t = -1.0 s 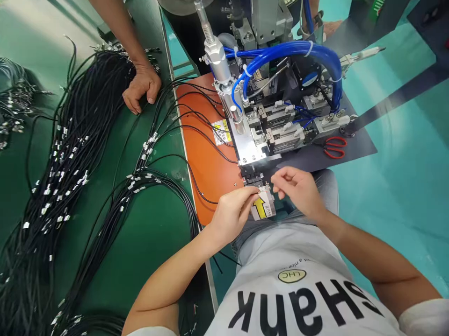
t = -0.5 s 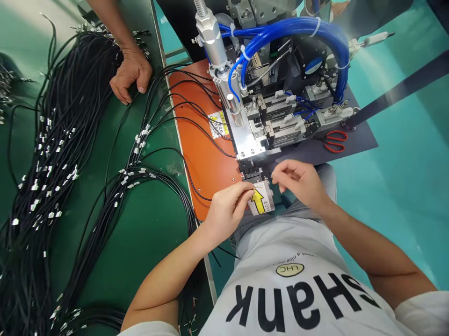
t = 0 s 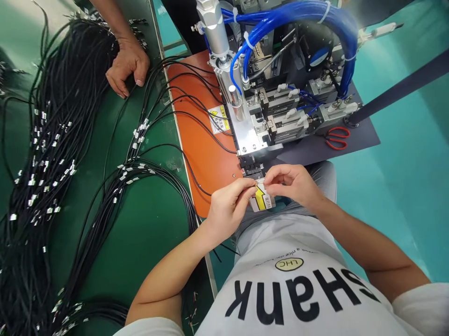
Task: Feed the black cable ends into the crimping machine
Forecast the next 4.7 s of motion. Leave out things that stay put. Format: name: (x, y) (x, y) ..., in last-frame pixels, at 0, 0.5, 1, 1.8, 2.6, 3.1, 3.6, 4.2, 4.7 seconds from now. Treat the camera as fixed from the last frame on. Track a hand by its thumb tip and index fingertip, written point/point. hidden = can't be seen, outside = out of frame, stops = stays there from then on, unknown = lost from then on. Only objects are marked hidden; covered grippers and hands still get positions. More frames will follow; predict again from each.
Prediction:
black cable with white label: (188, 164) (189, 163) (191, 164) (192, 167) (193, 168) (196, 165) (197, 148) stops
left hand: (254, 193)/(258, 188) (252, 192)/(256, 186) (258, 186)/(258, 185) (259, 183)/(256, 183) (261, 183)/(257, 185) (250, 185)/(256, 180) (247, 170)/(253, 166) stops
right hand: (264, 190)/(265, 185) (258, 188)/(261, 187) (256, 190)/(261, 188) (257, 187)/(260, 188) (260, 184)/(258, 183) (269, 173)/(269, 177) (261, 161)/(264, 165) stops

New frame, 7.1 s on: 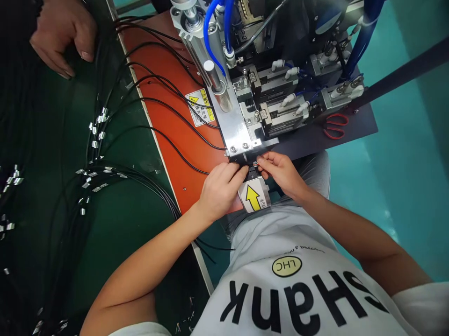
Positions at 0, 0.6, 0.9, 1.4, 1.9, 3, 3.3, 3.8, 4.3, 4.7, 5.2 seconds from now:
black cable with white label: (174, 147) (178, 146) (175, 139) (175, 132) stops
black cable with white label: hidden hidden hidden (182, 266) (183, 265) (171, 200) (178, 196) stops
left hand: (239, 177)/(247, 168) (223, 194)/(233, 174) (226, 189)/(229, 167) (180, 239)/(184, 238) (167, 255)/(175, 251) (257, 217)/(262, 208) (258, 212)/(262, 205) (250, 205)/(255, 202) (249, 205)/(256, 205) (248, 204)/(254, 203) (257, 205)/(259, 201)
right hand: (255, 157)/(259, 165) (260, 158)/(259, 167) (276, 166)/(269, 170) (298, 176)/(292, 175) (301, 191)/(293, 188) (265, 209)/(263, 203) (266, 206)/(266, 206) (274, 191)/(271, 193) (259, 202)/(262, 199) (260, 202)/(261, 198) (258, 205)/(262, 208)

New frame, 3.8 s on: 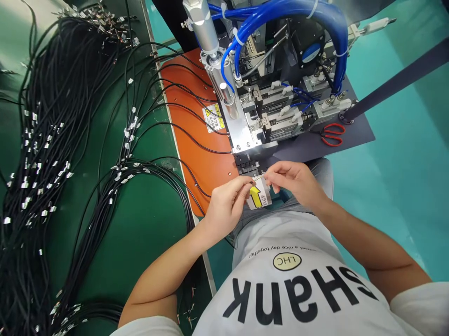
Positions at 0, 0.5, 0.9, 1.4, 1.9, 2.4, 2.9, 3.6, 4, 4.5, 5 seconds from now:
left hand: (250, 188)/(254, 187) (249, 188)/(255, 190) (249, 188)/(254, 189) (255, 187)/(257, 184) (257, 185)/(257, 183) (257, 185)/(255, 182) (254, 181)/(251, 184) (255, 184)/(249, 182) (254, 183)/(253, 183) (255, 184)/(250, 182) (253, 178)/(252, 181)
right hand: (269, 176)/(268, 179) (257, 186)/(260, 185) (258, 186)/(259, 184) (256, 190)/(260, 192) (255, 187)/(260, 189) (254, 188)/(259, 189) (254, 186)/(258, 189) (255, 187)/(258, 190) (256, 188)/(259, 191) stops

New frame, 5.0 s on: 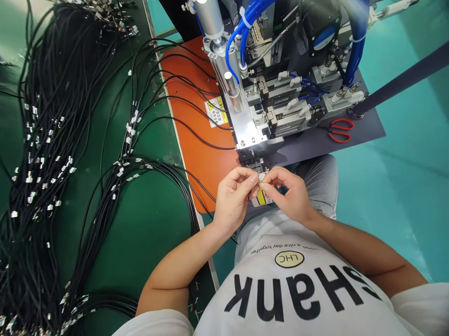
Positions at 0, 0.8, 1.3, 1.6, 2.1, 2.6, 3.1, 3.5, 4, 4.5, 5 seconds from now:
left hand: (258, 176)/(257, 179) (259, 178)/(255, 181) (266, 185)/(262, 180) (263, 182)/(259, 181) (260, 180)/(258, 182) (262, 181)/(258, 182) (261, 182)/(259, 184) (263, 185)/(262, 183) (263, 184)/(261, 187) (263, 185)/(261, 188) (267, 187)/(263, 188)
right hand: (263, 185)/(266, 190) (264, 182)/(265, 182) (268, 183)/(269, 187) (266, 183)/(267, 188) (264, 183)/(266, 188) (264, 180)/(265, 182) (267, 178)/(267, 179) (269, 181)/(268, 183) (270, 181)/(271, 184) (269, 182)/(266, 182) (272, 181)/(272, 187)

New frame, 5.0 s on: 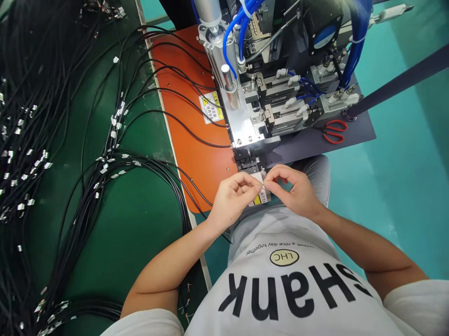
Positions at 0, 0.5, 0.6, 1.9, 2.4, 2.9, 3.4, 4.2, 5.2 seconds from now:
black cable with white label: (192, 182) (191, 183) (192, 182) (192, 184) (193, 177) (185, 147) (186, 143) stops
left hand: (263, 187)/(259, 188) (261, 188)/(257, 188) (263, 188)/(257, 188) (262, 188)/(257, 188) (255, 199)/(258, 193) (235, 166)/(246, 160) (236, 164)/(248, 158) stops
right hand: (269, 182)/(269, 188) (262, 187)/(263, 188) (263, 185)/(264, 188) (262, 185)/(261, 186) (272, 182)/(274, 187) (258, 155)/(261, 159) stops

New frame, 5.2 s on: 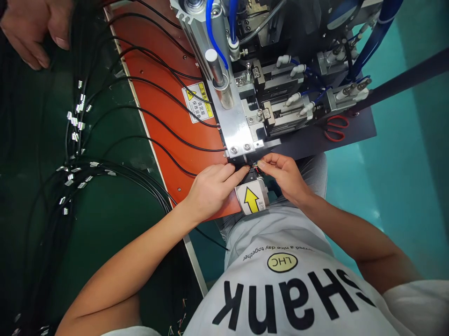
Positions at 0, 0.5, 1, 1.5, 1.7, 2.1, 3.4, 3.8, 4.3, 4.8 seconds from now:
left hand: (233, 178)/(247, 168) (234, 178)/(247, 168) (234, 179)/(246, 169) (234, 179)/(246, 169) (234, 179)/(246, 169) (235, 178)/(247, 168) (237, 184)/(249, 175) (231, 180)/(244, 172) (231, 177)/(244, 172) (234, 177)/(240, 174)

